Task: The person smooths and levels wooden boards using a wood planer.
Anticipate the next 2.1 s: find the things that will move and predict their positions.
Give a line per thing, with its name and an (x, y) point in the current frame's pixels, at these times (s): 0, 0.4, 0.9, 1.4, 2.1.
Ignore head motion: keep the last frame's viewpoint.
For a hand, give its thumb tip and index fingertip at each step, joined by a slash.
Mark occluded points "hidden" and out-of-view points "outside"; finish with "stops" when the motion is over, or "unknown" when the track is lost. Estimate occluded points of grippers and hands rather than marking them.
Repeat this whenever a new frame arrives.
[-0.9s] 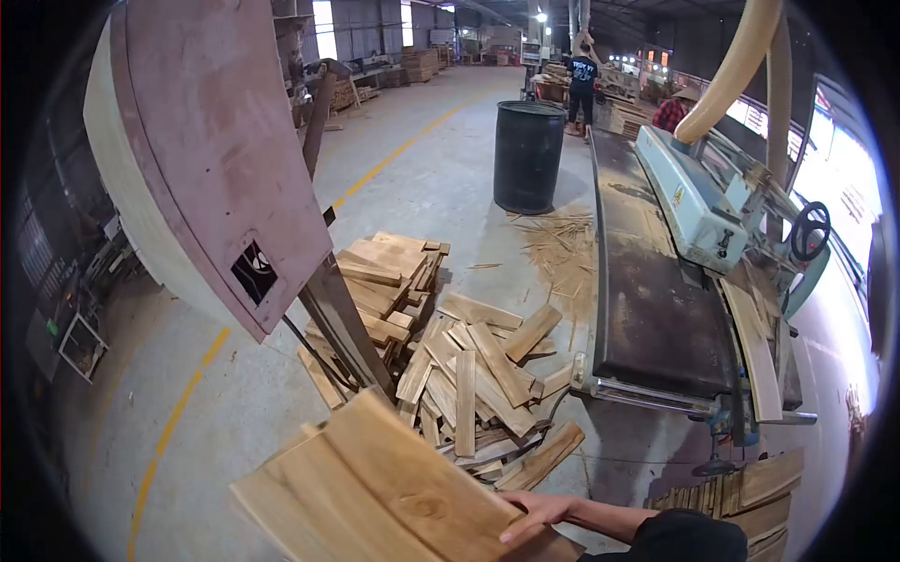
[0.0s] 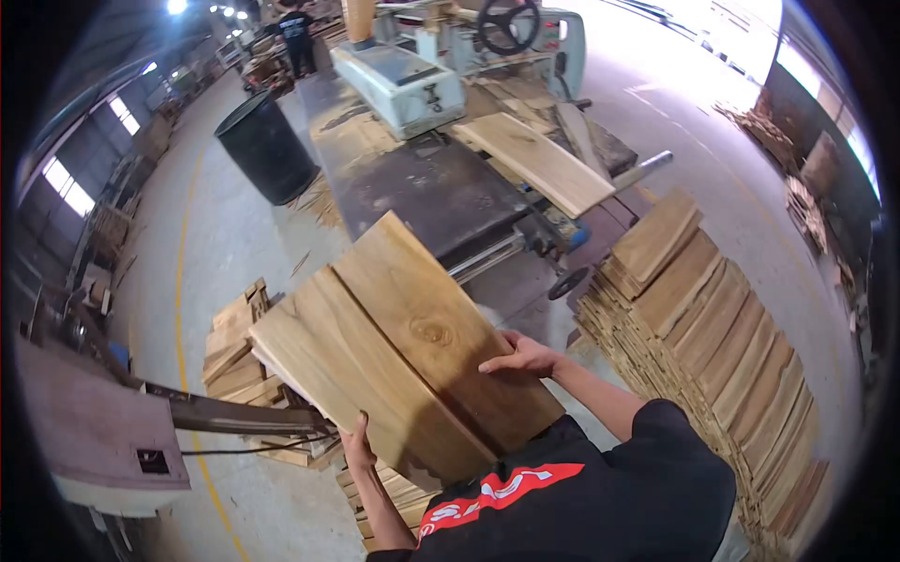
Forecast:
stack of wooden boards: (411, 351) (507, 200) (552, 142) (551, 134) (538, 122)
pale wide wooden board: (359, 377) (455, 218) (520, 158) (521, 144) (492, 153)
left hand: (360, 415)/(342, 400) (431, 252)/(414, 247) (493, 140)/(489, 155) (524, 154)/(477, 149) (477, 160)/(464, 153)
right hand: (482, 369)/(471, 344) (557, 227)/(547, 208) (569, 132)/(564, 145) (556, 139)/(563, 129) (519, 166)/(525, 145)

